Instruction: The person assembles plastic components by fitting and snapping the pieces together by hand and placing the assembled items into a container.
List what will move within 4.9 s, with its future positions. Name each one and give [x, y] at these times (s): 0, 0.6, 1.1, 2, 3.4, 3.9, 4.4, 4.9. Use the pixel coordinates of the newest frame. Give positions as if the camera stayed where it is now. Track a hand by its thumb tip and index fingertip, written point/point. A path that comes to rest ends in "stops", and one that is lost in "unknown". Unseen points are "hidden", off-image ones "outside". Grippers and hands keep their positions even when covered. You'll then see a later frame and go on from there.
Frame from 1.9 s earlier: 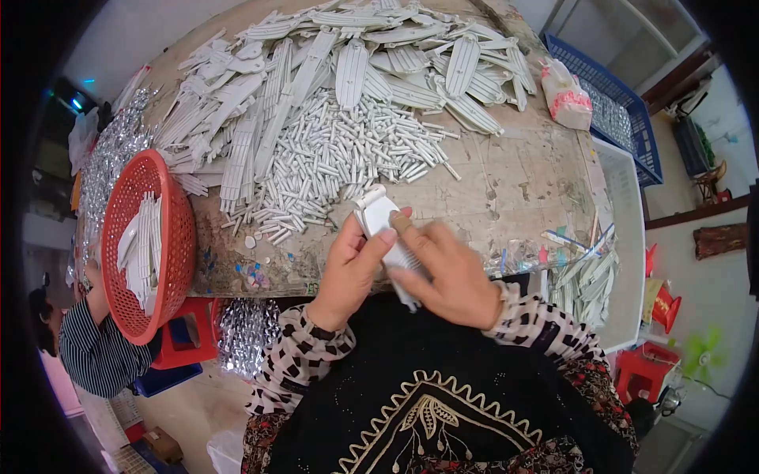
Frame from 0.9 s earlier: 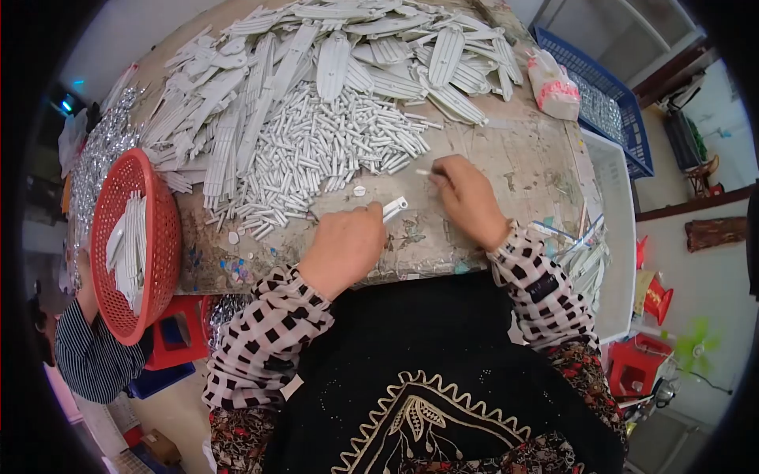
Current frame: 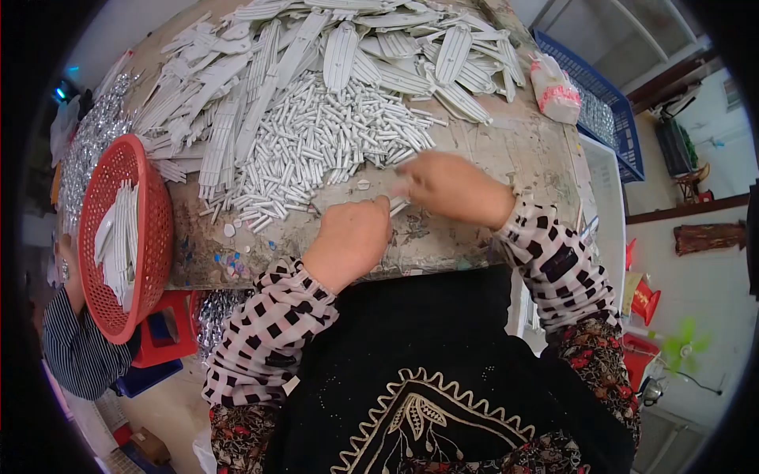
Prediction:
white plastic hinged assembly: [394, 207] [371, 213] [553, 149] [596, 211] hidden hidden hidden hidden
white oval ribbed plastic cover: [453, 53] [453, 53] [453, 53] [453, 53] [449, 210] [471, 186] [448, 200] [469, 192]
long white slotted plastic strip: [216, 154] [216, 154] [216, 154] [216, 154] [216, 154] [216, 154] [227, 128] [248, 90]
left hand: [382, 224]/[373, 217] [379, 210]/[375, 206] [405, 192]/[426, 200] [399, 200]/[424, 211] [416, 217]/[424, 192] [345, 196]/[343, 178] [270, 106]/[251, 93] [231, 94]/[238, 64]
right hand: [400, 181]/[411, 181] [429, 160]/[421, 164] [545, 219]/[554, 211] [584, 237]/[590, 245] [496, 225]/[489, 193] [452, 198]/[462, 164] [436, 231]/[458, 193] [475, 189]/[459, 164]

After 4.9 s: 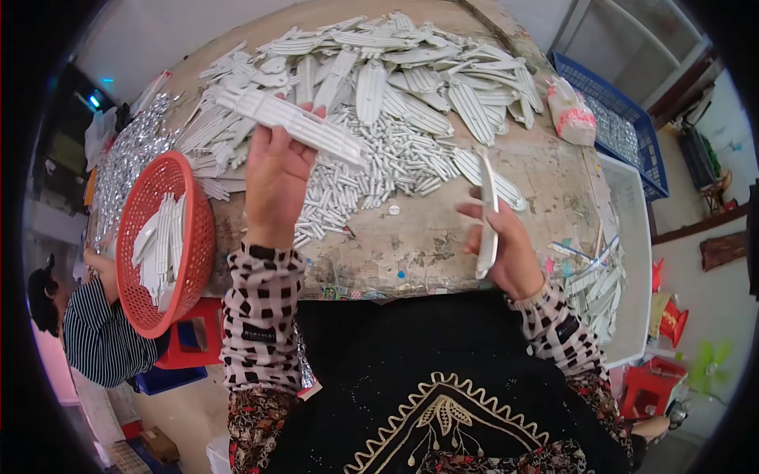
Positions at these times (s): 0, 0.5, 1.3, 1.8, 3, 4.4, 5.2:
white oval ribbed plastic cover: [489, 216] [477, 242] [446, 235] [441, 239] [428, 274] [401, 240] [407, 251]
long white slotted plastic strip: [292, 123] [395, 275] [410, 246] [419, 249] [418, 271] [398, 237] [403, 245]
left hand: [278, 127]/[282, 100] [363, 197]/[414, 207] [431, 223]/[416, 180] [419, 231]/[421, 188] [426, 297]/[419, 282] [395, 259]/[385, 247] [395, 269]/[389, 251]
right hand: [489, 211]/[478, 189] [483, 261]/[447, 215] [450, 273]/[449, 222] [439, 278]/[445, 223] [449, 265]/[444, 259] [409, 230]/[411, 217] [375, 199]/[382, 200]

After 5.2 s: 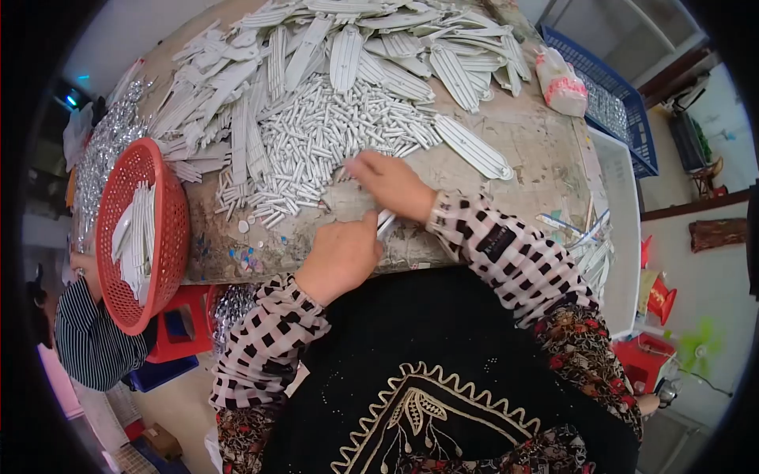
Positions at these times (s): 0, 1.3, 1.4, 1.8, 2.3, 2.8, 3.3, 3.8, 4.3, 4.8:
white oval ribbed plastic cover: [385, 224] [583, 213] [646, 201] hidden hidden hidden hidden hidden hidden hidden
long white slotted plastic strip: [382, 218] [579, 214] [643, 202] hidden hidden hidden hidden hidden hidden hidden
white oval ribbed plastic cover: [472, 147] [472, 147] [472, 147] [472, 147] [402, 195] [404, 196] [437, 185] [364, 193] [395, 213] [387, 228]
long white slotted plastic strip: [240, 142] [240, 142] [240, 142] [240, 142] [240, 142] [240, 142] [254, 147] [343, 259] [367, 234] [361, 246]
left hand: [374, 244]/[367, 225] [446, 215]/[458, 217] [444, 215]/[457, 215] [445, 223]/[457, 217] [362, 188]/[373, 184] [283, 160]/[276, 154] [249, 177]/[245, 168] [330, 215]/[369, 215] [346, 205]/[370, 185] [356, 223]/[364, 190]
right hand: [350, 169]/[358, 171] [585, 253]/[591, 253] [626, 244]/[628, 248] [545, 193]/[559, 167] [440, 210]/[428, 207] [405, 230]/[416, 181] [436, 201]/[425, 180] [385, 241]/[366, 189] [405, 266]/[404, 206] [400, 279]/[395, 233]

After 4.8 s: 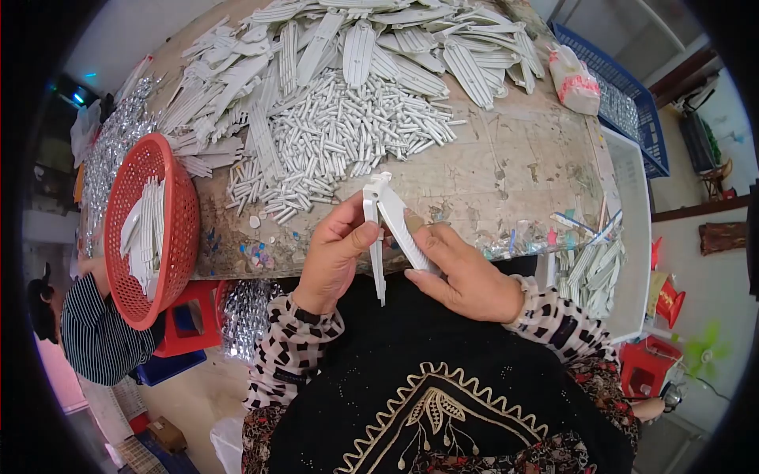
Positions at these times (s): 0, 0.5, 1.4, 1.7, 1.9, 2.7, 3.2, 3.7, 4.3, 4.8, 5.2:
white oval ribbed plastic cover: [401, 225] [387, 218] [384, 226] [376, 218] [376, 218] [392, 216] [399, 216] [391, 223] [421, 209] [714, 213] [705, 196]
long white slotted plastic strip: [375, 243] [375, 226] [377, 220] [370, 212] [370, 212] [388, 211] [395, 210] [388, 217] [417, 212] [712, 215] [703, 199]
small white plastic pin: hidden hidden hidden [397, 158] [420, 178] [402, 193] hidden hidden hidden hidden hidden
left hand: [371, 220]/[379, 186] [392, 212]/[390, 186] [383, 246]/[371, 234] [366, 238]/[357, 222] [364, 237]/[355, 221] [381, 236]/[372, 222] [380, 235]/[376, 223] [379, 238]/[376, 222] [434, 202]/[432, 190] [437, 212]/[451, 209] [336, 173]/[357, 171]
right hand: [414, 277]/[410, 230] [393, 269]/[399, 208] [427, 175]/[427, 167] [403, 161]/[410, 155] [435, 182]/[437, 173] [409, 199]/[409, 185] [393, 152]/[390, 155] [366, 176]/[376, 176] [434, 254]/[432, 244] [684, 254]/[672, 242] [670, 240]/[662, 236]

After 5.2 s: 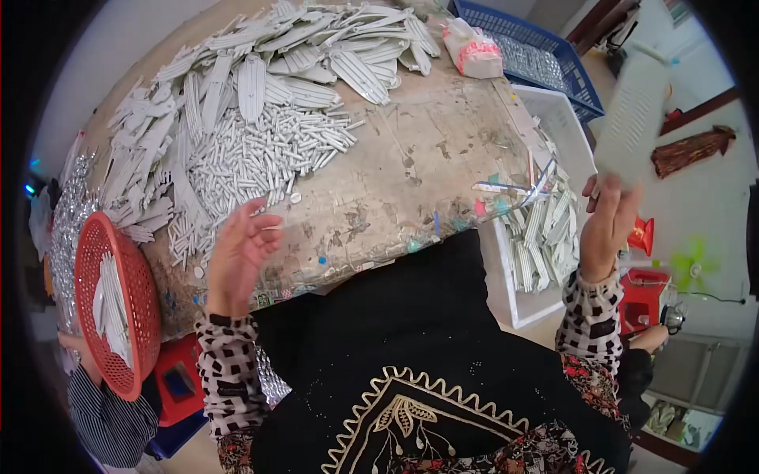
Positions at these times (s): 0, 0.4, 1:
white oval ribbed plastic cover: [631, 116] [611, 156] hidden
long white slotted plastic strip: [627, 118] [609, 159] hidden
long white slotted plastic strip: [190, 196] [190, 196] [224, 196]
left hand: [243, 209]/[264, 201] [172, 216]/[169, 209] [213, 233]/[186, 204]
right hand: [599, 173]/[591, 171] [603, 189]/[609, 173] [434, 181]/[430, 145]

